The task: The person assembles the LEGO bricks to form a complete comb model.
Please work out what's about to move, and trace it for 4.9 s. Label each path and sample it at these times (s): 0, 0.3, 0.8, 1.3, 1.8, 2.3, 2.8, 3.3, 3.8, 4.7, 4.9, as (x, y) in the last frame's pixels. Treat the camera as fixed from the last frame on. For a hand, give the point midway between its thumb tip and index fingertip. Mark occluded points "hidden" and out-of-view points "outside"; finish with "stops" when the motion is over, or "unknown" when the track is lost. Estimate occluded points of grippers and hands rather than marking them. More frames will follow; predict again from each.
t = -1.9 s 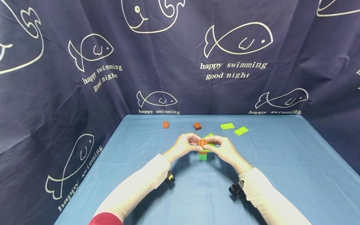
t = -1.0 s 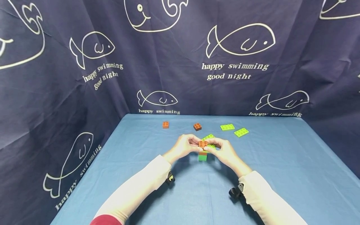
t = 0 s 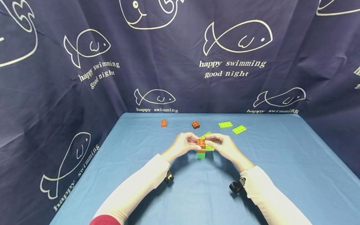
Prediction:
right hand: (209, 140) (217, 132) (226, 127) (217, 130) (214, 131) (211, 133) (211, 136) (212, 137) (212, 137) (215, 135) (214, 133)

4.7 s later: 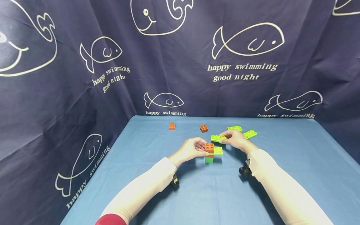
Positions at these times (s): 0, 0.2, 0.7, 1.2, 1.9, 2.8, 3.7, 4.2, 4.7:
lime green flat LEGO plate: (218, 138) (218, 137) (215, 136) (214, 140) (213, 142) stops
right hand: (223, 139) (223, 137) (220, 137) (219, 140) (218, 143) (214, 143) stops

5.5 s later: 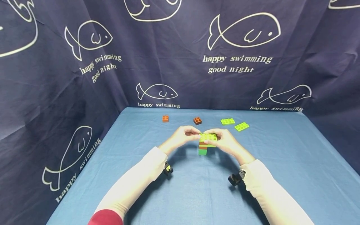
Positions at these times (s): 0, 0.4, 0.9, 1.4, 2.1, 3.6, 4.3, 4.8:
orange square LEGO brick: (197, 121) (197, 121) (197, 121) (199, 121) (197, 120) (193, 124) (198, 128) (203, 133)
left hand: (204, 135) (200, 125) (199, 119) (201, 120) (200, 120) (196, 125) (202, 129) (205, 135)

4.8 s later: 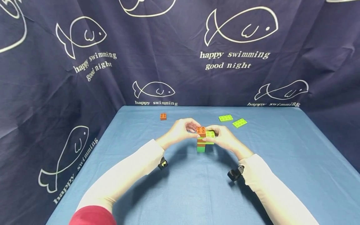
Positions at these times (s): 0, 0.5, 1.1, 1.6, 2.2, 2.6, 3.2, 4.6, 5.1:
right hand: (206, 135) (207, 136) (206, 131) (206, 131) (206, 131) (206, 132) (206, 132) (228, 116) (237, 112)

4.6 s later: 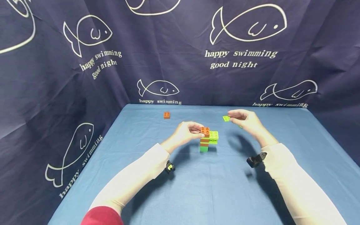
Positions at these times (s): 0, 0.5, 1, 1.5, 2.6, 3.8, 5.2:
right hand: (233, 116) (242, 112) (245, 115) (247, 118) (250, 123) (249, 126) (244, 121)

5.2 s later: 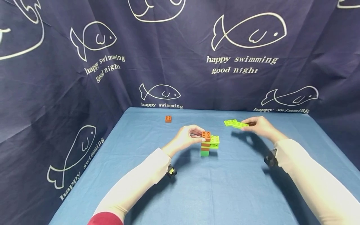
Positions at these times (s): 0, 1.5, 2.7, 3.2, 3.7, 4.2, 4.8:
lime green flat LEGO plate: (240, 126) (215, 128) (211, 134) stops
right hand: (245, 126) (219, 130) (214, 135) stops

